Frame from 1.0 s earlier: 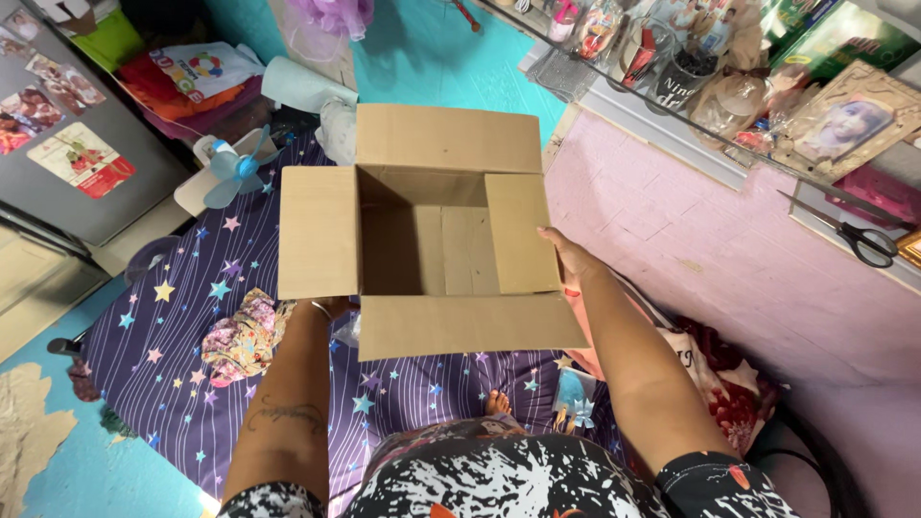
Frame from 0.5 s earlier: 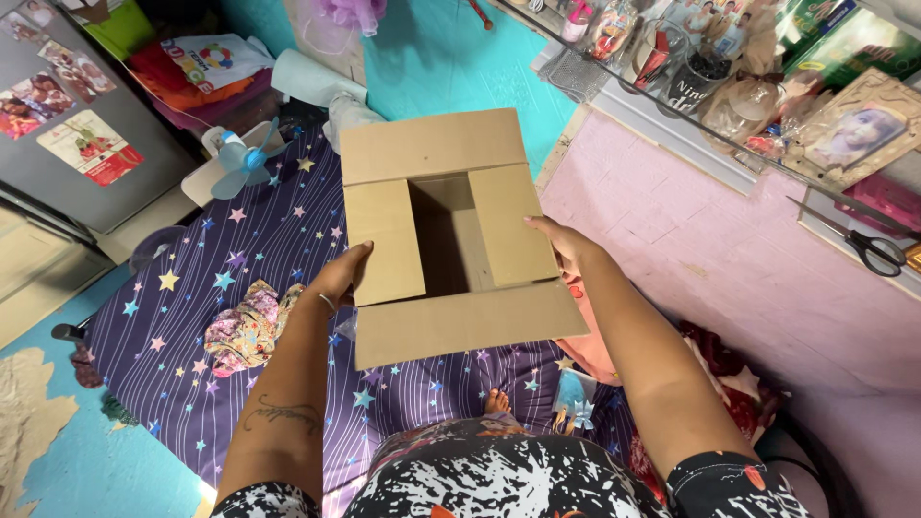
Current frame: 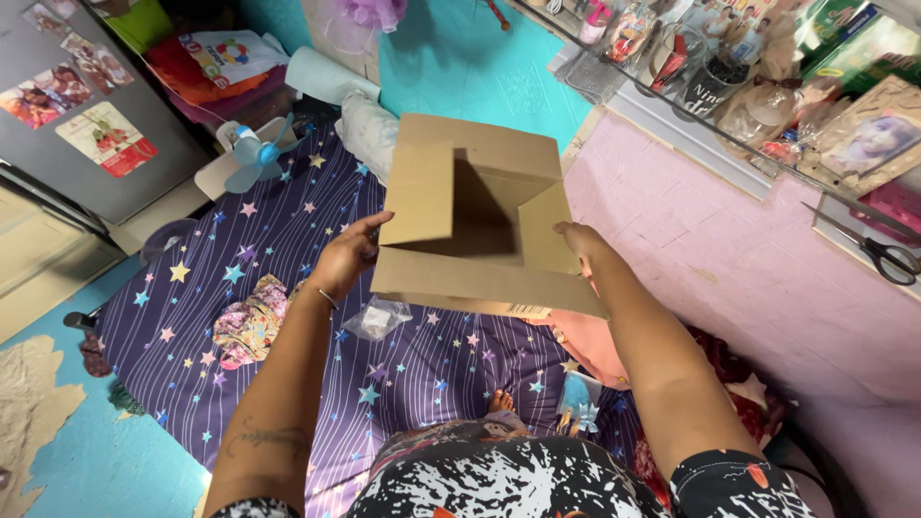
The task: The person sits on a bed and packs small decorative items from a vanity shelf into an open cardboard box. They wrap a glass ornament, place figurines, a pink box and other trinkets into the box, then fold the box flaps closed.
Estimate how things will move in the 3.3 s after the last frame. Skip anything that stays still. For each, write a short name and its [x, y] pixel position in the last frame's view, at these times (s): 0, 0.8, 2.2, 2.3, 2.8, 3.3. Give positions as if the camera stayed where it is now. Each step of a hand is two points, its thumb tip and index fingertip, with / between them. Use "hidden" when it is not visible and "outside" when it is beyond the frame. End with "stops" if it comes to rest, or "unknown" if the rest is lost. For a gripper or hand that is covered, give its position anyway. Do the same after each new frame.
brown cardboard box: [482, 223] [465, 225] [454, 358] [450, 359] [437, 364] [451, 360]
left hand: [377, 246]/[389, 215] [381, 229]/[350, 218] [400, 308]/[384, 259] [420, 313]/[427, 276] [428, 309]/[437, 296] [438, 320]/[452, 307]
right hand: [551, 224]/[548, 236] [547, 204]/[535, 230] [520, 286]/[500, 287] [518, 287]/[496, 289] [490, 280]/[466, 267] [489, 216]/[481, 208]

